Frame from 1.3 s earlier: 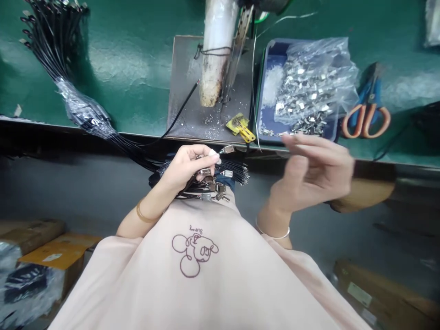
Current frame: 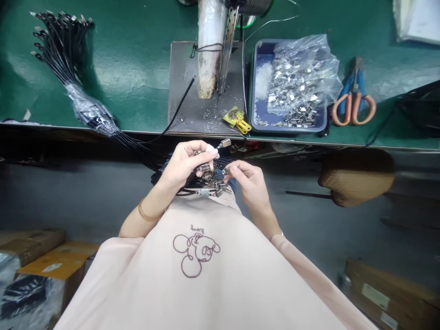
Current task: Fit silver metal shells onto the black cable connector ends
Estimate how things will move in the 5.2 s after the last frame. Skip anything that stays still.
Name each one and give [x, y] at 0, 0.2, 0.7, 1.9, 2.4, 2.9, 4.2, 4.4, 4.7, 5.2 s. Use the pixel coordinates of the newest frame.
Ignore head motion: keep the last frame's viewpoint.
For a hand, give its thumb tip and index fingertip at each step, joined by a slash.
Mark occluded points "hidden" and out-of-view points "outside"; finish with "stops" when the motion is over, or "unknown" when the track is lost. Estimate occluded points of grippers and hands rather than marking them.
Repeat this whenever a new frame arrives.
bunch of black cables with connector ends: [208, 173] [207, 173] [208, 174] outside outside [403, 279] [369, 248] [364, 246] [364, 243] [364, 242]
small silver metal shell: [225, 171] [225, 171] [226, 171] hidden hidden hidden outside outside outside outside
left hand: [231, 152]/[212, 159] [232, 153]/[214, 160] [231, 155]/[215, 166] outside outside/[352, 299] [393, 301]/[332, 269] [369, 272]/[325, 258] [364, 267]/[324, 257] stops

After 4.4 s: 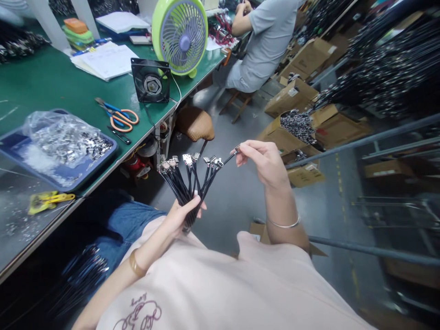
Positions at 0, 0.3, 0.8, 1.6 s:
right hand: [235, 143]/[235, 159] [233, 143]/[236, 160] [233, 146]/[230, 154] [229, 153]/[226, 148]

